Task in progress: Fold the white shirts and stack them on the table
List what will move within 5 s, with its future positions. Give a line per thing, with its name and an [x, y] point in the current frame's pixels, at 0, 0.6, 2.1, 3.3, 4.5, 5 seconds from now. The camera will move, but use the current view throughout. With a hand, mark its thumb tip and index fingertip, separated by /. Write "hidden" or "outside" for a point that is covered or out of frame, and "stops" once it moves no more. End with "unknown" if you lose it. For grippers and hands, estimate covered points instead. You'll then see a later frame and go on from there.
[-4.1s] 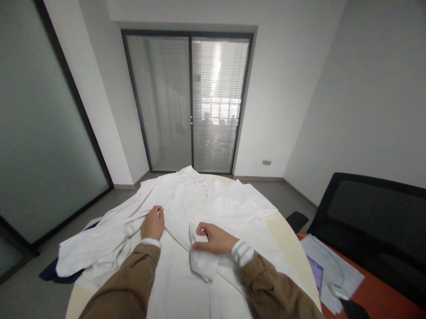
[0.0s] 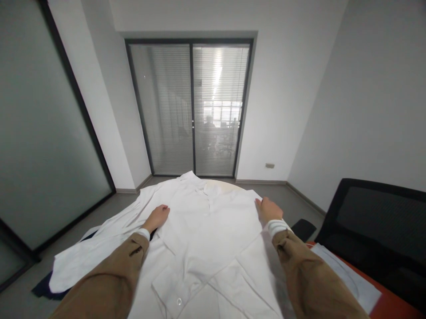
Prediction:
left hand: [169, 209]/[170, 208] [169, 207]/[170, 205] [190, 226]/[188, 216] [165, 219]/[165, 211] [195, 226]/[195, 218] [179, 259]/[177, 257]
right hand: [257, 200]/[262, 203] outside/[166, 315] [242, 214]/[244, 206] [190, 239]/[191, 221] [201, 226]/[194, 215] [202, 225]/[197, 213]

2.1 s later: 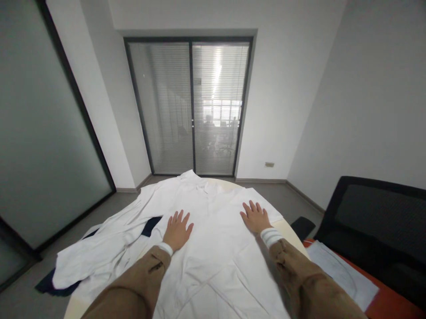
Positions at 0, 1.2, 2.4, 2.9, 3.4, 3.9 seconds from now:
left hand: [191, 224]/[189, 214] [166, 217]/[165, 209] [195, 223]/[196, 215] [180, 255]/[178, 253] [203, 250]/[203, 247] [192, 298]/[206, 256]
right hand: [242, 212]/[244, 203] [190, 235]/[192, 218] [201, 223]/[194, 213] [202, 222]/[197, 211] [206, 213]/[204, 208] [207, 217]/[203, 216]

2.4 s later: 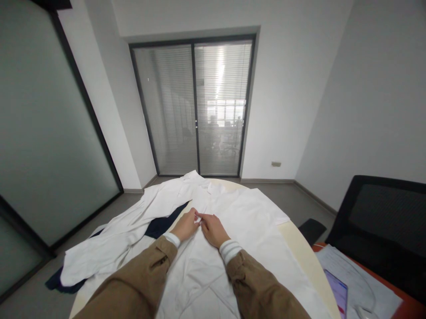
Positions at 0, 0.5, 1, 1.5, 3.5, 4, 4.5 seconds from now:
left hand: [197, 224]/[198, 217] [181, 257]/[179, 255] [204, 252]/[205, 249] [191, 302]/[207, 258] [198, 237]/[202, 223] [205, 256]/[212, 231] unknown
right hand: [203, 225]/[196, 214] [204, 223]/[199, 212] [208, 215]/[206, 209] [210, 218]/[205, 217] [256, 203]/[261, 202] [245, 204]/[247, 200] [224, 210]/[222, 208]

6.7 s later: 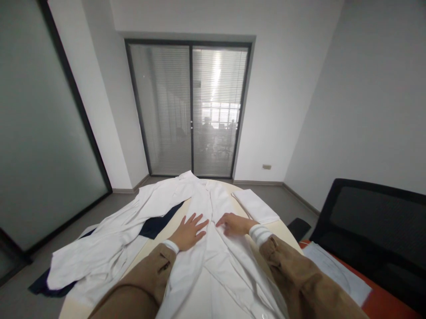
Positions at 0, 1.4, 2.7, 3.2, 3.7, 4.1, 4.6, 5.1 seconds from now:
white shirt: [214, 250] [215, 255] [212, 256] [209, 257] [211, 248] stops
left hand: [205, 233]/[209, 221] [208, 257]/[205, 235] [207, 259]/[205, 234] [206, 255]/[203, 228] [217, 281]/[222, 273] [223, 314]/[238, 304] [219, 299]/[226, 293] outside
right hand: [228, 234]/[216, 227] [228, 234]/[227, 233] [239, 281]/[220, 244] [213, 258]/[207, 247] [219, 236]/[217, 234] [218, 230]/[219, 222] [221, 227]/[218, 223] [218, 224]/[222, 223]

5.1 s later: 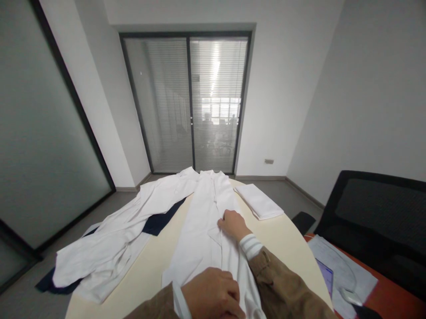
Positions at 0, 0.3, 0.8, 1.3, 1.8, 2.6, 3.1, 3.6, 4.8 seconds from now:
left hand: outside [236, 316]/[236, 311] outside/[260, 302] outside outside outside/[254, 306] [253, 318]/[264, 303] outside/[249, 317] [240, 307]/[236, 281]
right hand: [221, 220]/[225, 218] [220, 209]/[221, 213] [217, 224]/[215, 221] [223, 224]/[212, 217] [219, 217]/[215, 218] [218, 225]/[213, 214] [221, 228]/[216, 216] [214, 219]/[216, 212] [222, 216]/[223, 206]

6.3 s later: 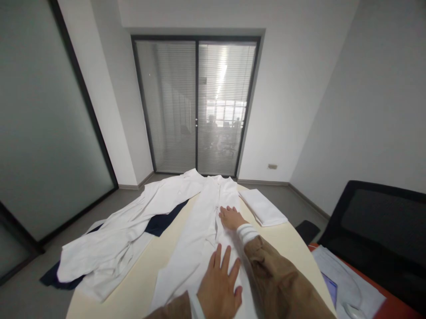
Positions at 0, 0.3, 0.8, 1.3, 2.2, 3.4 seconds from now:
left hand: [241, 292]/[241, 261] [243, 313]/[240, 273] [192, 281]/[192, 265] [203, 279]/[203, 273] [205, 318]/[210, 287] outside
right hand: [220, 214]/[221, 210] [219, 218]/[221, 208] [220, 219]/[220, 209] [219, 220]/[218, 210] [216, 215]/[212, 213] [209, 229]/[210, 215]

